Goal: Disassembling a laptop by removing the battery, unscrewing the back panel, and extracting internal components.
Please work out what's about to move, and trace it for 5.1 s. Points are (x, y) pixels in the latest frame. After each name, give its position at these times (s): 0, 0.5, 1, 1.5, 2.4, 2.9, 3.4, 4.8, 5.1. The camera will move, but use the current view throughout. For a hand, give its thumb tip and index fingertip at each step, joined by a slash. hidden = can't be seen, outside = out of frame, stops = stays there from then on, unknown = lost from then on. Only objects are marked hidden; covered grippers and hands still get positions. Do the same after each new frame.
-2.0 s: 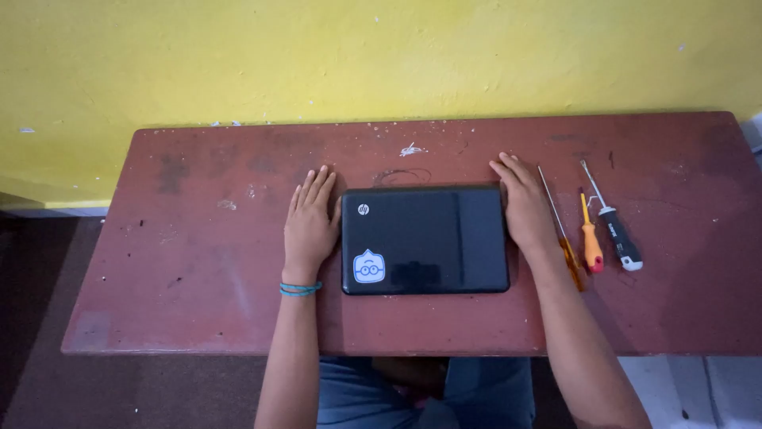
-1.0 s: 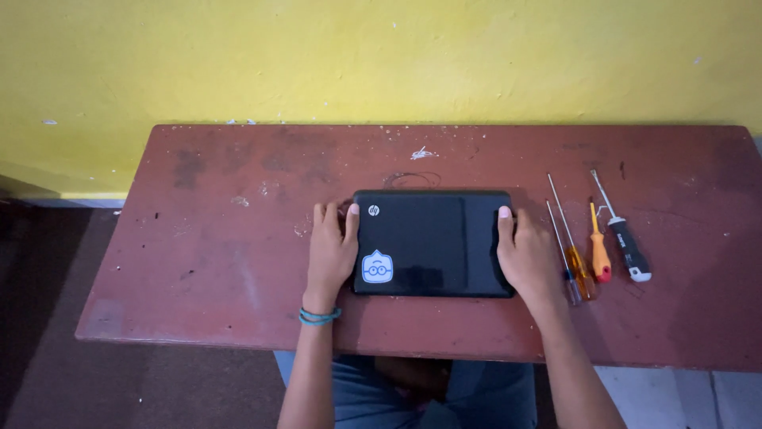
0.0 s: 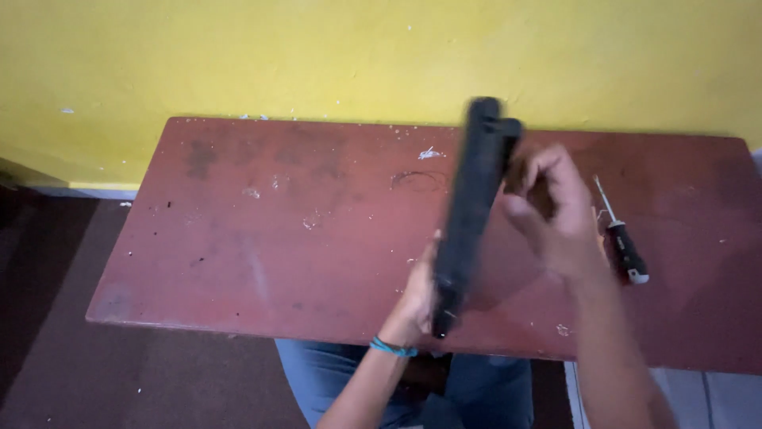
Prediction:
black laptop: (467, 220) (411, 253) (452, 254) stops
long black laptop battery: (508, 138) (433, 187) (447, 201) (445, 206) (454, 205) (454, 205) (452, 199) (446, 140) (446, 140)
small black memory cover panel: hidden (439, 293) (464, 282) stops
left hand: (441, 237)/(457, 259) (341, 213)/(379, 218) (388, 233)/(378, 239) (381, 243)/(368, 251) (390, 213)/(393, 197) (399, 215)/(396, 195) (401, 211)/(396, 194) (382, 152)/(383, 124) (368, 146)/(363, 134)
right hand: (501, 201)/(524, 188) (441, 207)/(462, 226) (459, 214)/(470, 212) (450, 218)/(459, 211) (509, 226)/(510, 201) (504, 230)/(503, 202) (494, 223)/(496, 197) (588, 204)/(581, 191) (587, 248)/(596, 240)

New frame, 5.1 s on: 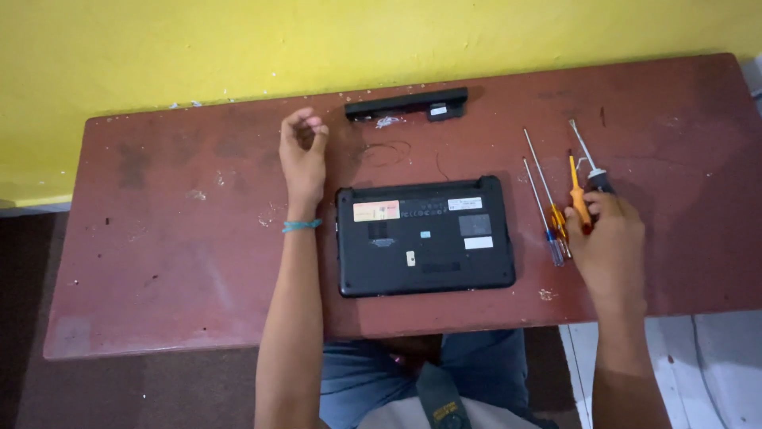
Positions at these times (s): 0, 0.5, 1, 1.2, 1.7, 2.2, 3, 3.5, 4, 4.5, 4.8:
orange screwdriver with red cap: (579, 200) (586, 189) (574, 200) (568, 200) (582, 194) (460, 241) (399, 229) (388, 249) (380, 253) (374, 262) (385, 254)
left hand: (320, 126)/(312, 113) (339, 158)/(338, 143) (379, 191)/(380, 195) (375, 200)/(374, 202) (376, 217)/(368, 191) (441, 270)/(453, 257) (372, 217)/(381, 212) (406, 251)/(421, 241) (414, 254)/(411, 254) (410, 256)/(422, 254) (418, 255)/(403, 252)
right hand: (575, 209)/(584, 199) (599, 190)/(605, 186) (584, 205)/(593, 207) (583, 205)/(589, 209) (602, 197)/(610, 198) (497, 234)/(496, 200) (432, 221)/(432, 193) (403, 258)/(417, 234) (406, 264)/(403, 227) (420, 249)/(403, 234) (400, 257)/(391, 237)

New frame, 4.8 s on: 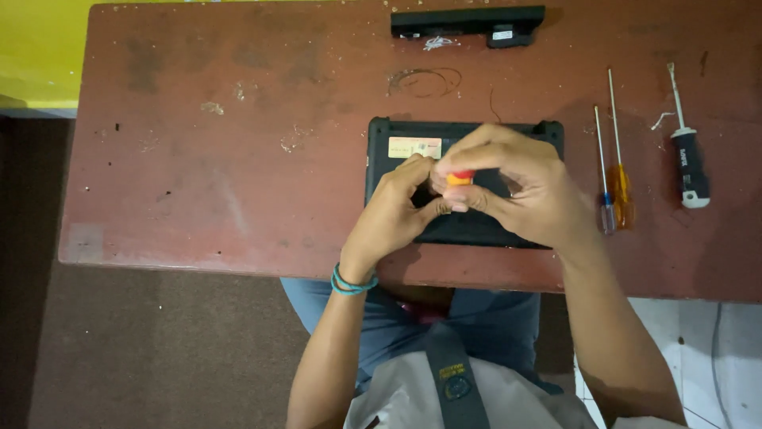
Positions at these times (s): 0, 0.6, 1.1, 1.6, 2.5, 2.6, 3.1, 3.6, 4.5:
orange screwdriver with red cap: (460, 180) (441, 199) (462, 223) (494, 225) (639, 207) (643, 201) hidden hidden hidden
left hand: (461, 199)/(443, 193) (466, 217)/(441, 203) (456, 211)/(449, 197) (458, 211)/(451, 194) (556, 338)/(559, 332) (539, 316)/(537, 317) (524, 216)/(531, 209) (524, 217)/(526, 201) (543, 214)/(523, 206)
right hand: (449, 196)/(442, 170) (450, 205)/(460, 147) (449, 203)/(448, 168) (448, 211)/(451, 162) (577, 190)/(591, 135) (571, 189)/(584, 141) (553, 197)/(534, 161) (524, 219)/(515, 178) (535, 227)/(531, 160)

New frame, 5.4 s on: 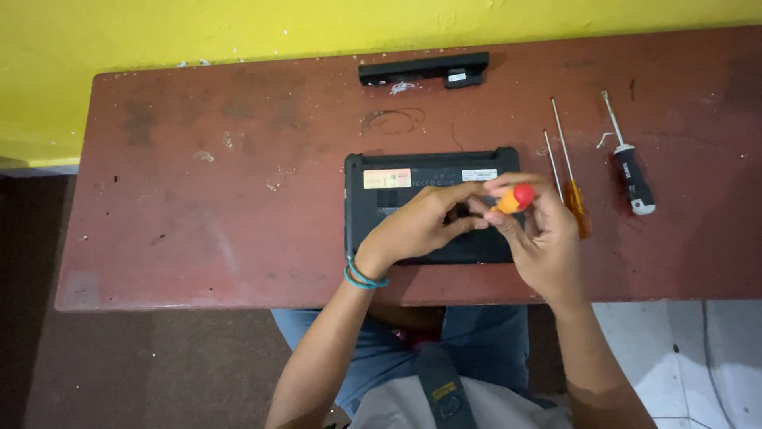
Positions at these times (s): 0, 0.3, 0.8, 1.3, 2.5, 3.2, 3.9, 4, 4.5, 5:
orange screwdriver with red cap: (512, 201) (477, 211) (619, 188) stops
screwdriver with clear blue handle: (555, 173) (555, 173) (555, 173) (555, 173) (556, 227) (523, 242) (565, 239) (569, 239) (625, 220) (570, 224)
left hand: (488, 226)/(500, 203) (485, 226)/(487, 215) (435, 260)/(425, 220) (437, 258)/(424, 228) (532, 333)/(532, 333) (482, 257)/(463, 224) (474, 249)/(463, 226) (463, 239)/(465, 227) (481, 261)/(458, 224) (468, 231)/(455, 225)
right hand: (489, 211)/(497, 187) (488, 221)/(502, 166) (629, 207)/(642, 169) (554, 234)/(579, 221) (608, 218)/(637, 233) (517, 239)/(551, 250) (607, 231)/(606, 235) (617, 232)/(612, 235) (674, 213)/(685, 216) (561, 233)/(575, 238)

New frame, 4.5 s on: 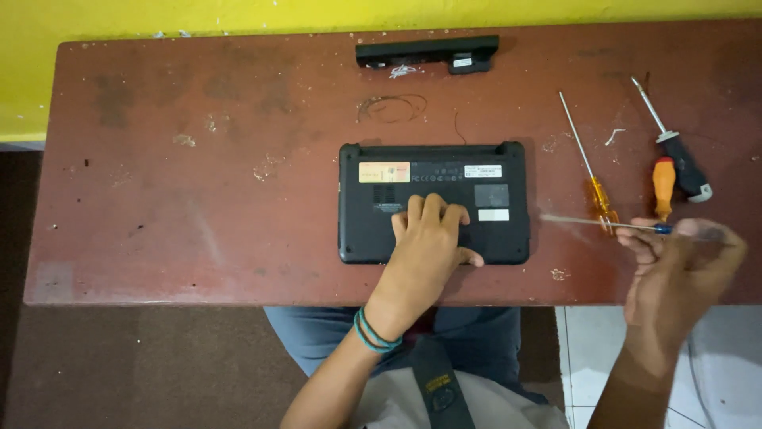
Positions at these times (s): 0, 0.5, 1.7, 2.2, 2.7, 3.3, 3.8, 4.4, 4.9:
orange screwdriver with red cap: (663, 198) (663, 198) (663, 198) (663, 198) (663, 198) (663, 198) (663, 198) (506, 217) (441, 218)
screwdriver with clear blue handle: (637, 226) (581, 229) (562, 229) stops
left hand: (482, 262)/(460, 223) (470, 230)/(456, 224) (418, 236)/(417, 231) (430, 262)/(423, 231) (436, 257)/(428, 239) (448, 255)/(439, 221) (452, 256)/(438, 225) (447, 289)/(444, 245) (449, 291)/(443, 247)
right hand: (688, 220)/(698, 223) (568, 236)/(583, 242) (451, 229)/(457, 224) (454, 223)/(460, 227) (456, 261)/(458, 234) (455, 255)/(458, 221) (662, 222)/(695, 210) (501, 218)/(499, 211) (450, 217)/(452, 211)

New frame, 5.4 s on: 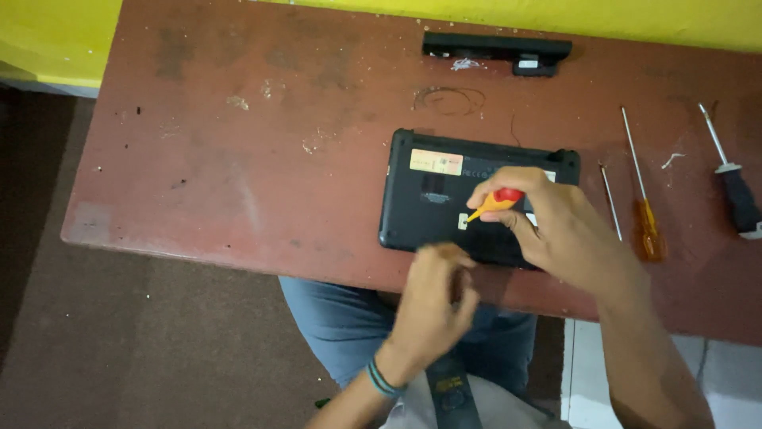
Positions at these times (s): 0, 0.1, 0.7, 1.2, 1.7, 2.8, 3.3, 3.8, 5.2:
orange screwdriver with red cap: (494, 203) (493, 204) (480, 210) (469, 182) (400, 175) (381, 178) (390, 179) (406, 179) (443, 293)
small black memory cover panel: (492, 236) (492, 236) (492, 236) (492, 236) (489, 232) (648, 188) (582, 117) (478, 80) (493, 78)
left hand: (465, 283)/(472, 262) (457, 246)/(449, 220) (484, 227)/(483, 209) (483, 222)/(468, 217) (441, 207)/(431, 206) (413, 205)/(408, 209) (420, 207)/(414, 213) (431, 210)/(421, 213) (463, 252)/(427, 264)
right hand: (486, 218)/(485, 187) (490, 205)/(480, 192) (477, 219)/(475, 152) (494, 263)/(500, 216) (510, 238)/(502, 226) (662, 202)/(672, 193) (602, 117)/(593, 104) (484, 80)/(477, 63) (520, 264)/(517, 241)

